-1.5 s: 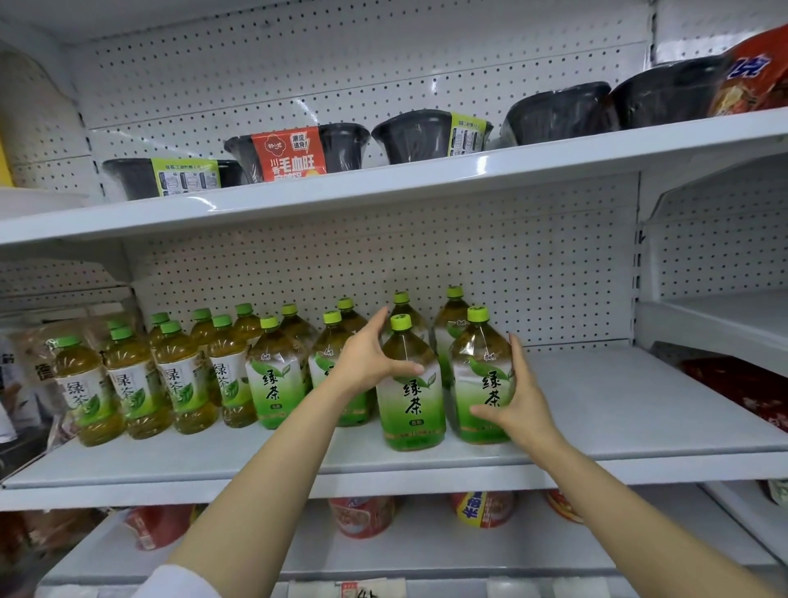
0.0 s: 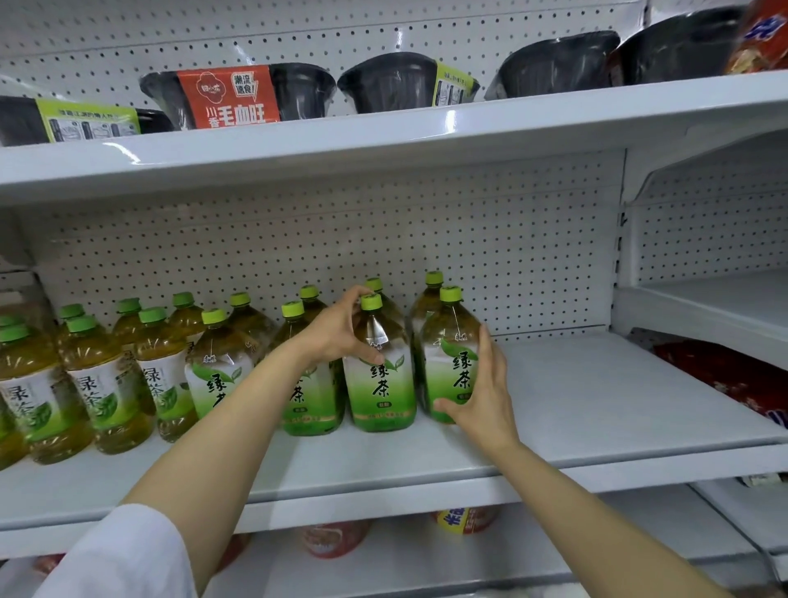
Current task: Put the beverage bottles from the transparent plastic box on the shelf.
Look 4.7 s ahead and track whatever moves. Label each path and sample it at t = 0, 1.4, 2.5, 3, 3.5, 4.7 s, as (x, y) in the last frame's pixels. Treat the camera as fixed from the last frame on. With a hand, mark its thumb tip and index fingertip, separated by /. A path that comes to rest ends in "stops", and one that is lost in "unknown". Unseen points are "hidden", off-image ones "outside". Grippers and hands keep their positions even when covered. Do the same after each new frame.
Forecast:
left hand: (384, 362)/(374, 295) (388, 363)/(366, 297) (339, 496)/(325, 411) outside outside outside
right hand: (433, 401)/(485, 322) (436, 401)/(485, 320) (495, 441)/(515, 371) outside outside outside

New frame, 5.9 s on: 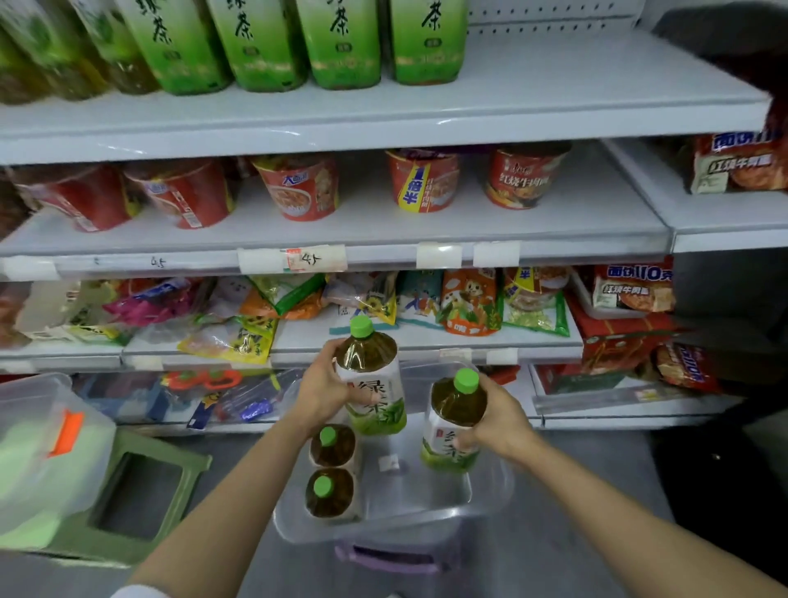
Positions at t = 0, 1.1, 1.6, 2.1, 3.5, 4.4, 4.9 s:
green tea bottle with white label: (371, 380) (436, 95) (505, 14) (523, 12) (517, 19) outside (486, 2)
green tea bottle with white label: (453, 422) (596, 135) (676, 2) outside outside outside outside
left hand: (377, 400)/(354, 346) (455, 118)/(432, 44) (525, 20)/outside outside outside outside outside
right hand: (451, 448)/(459, 375) (586, 151)/(617, 37) (666, 3)/outside outside (624, 2)/outside outside outside

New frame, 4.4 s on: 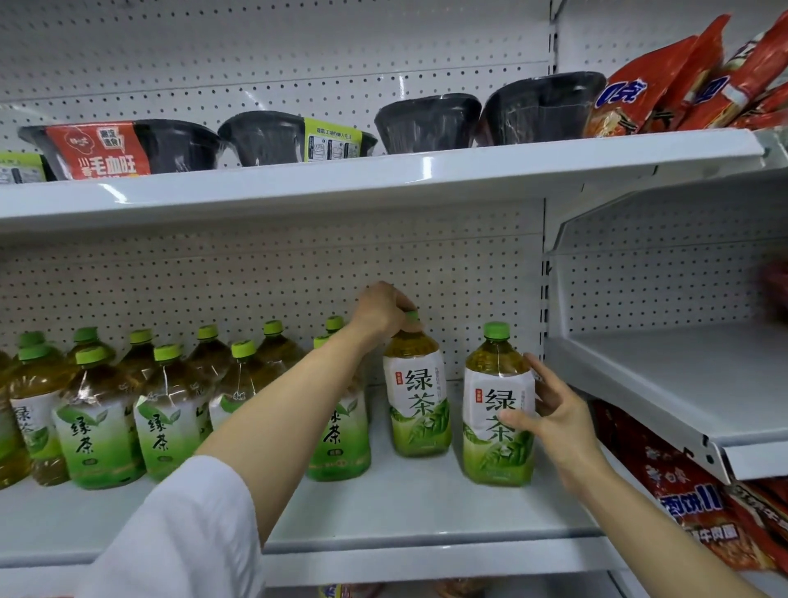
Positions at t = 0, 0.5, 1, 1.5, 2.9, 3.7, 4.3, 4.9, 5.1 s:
green tea bottle with white label: (415, 387) (401, 381) (402, 378) (400, 377) (410, 360) stops
green tea bottle with white label: (497, 409) (475, 385) (467, 374) stops
left hand: (421, 323)/(415, 307) (411, 323)/(402, 307) (411, 321)/(404, 306) (411, 325)/(403, 306) (364, 356)/(347, 303) (213, 573)/(216, 474) outside outside outside
right hand: (498, 419)/(525, 353) (475, 391)/(496, 338) (468, 382)/(487, 334) (467, 379)/(483, 334) (436, 348)/(451, 306) (397, 504)/(409, 416) outside outside outside

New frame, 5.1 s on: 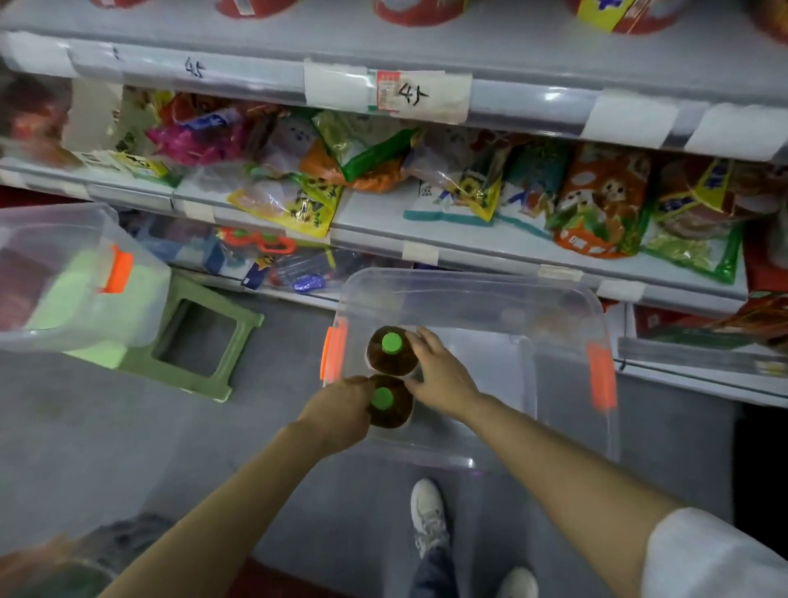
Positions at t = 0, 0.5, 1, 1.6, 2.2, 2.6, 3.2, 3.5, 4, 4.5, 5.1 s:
green tea bottle with white label: (388, 403) (389, 402) (408, 392) (422, 333) outside hidden hidden hidden hidden hidden outside
green tea bottle with white label: (393, 353) (387, 345) (443, 342) (509, 342) outside hidden hidden hidden hidden hidden hidden
left hand: (365, 404)/(376, 388) (365, 407)/(383, 373) (403, 420)/(418, 361) (424, 346)/(420, 279) outside unknown
right hand: (403, 376)/(405, 328) (378, 368)/(393, 315) (434, 367)/(448, 324) (509, 358)/(525, 305) unknown

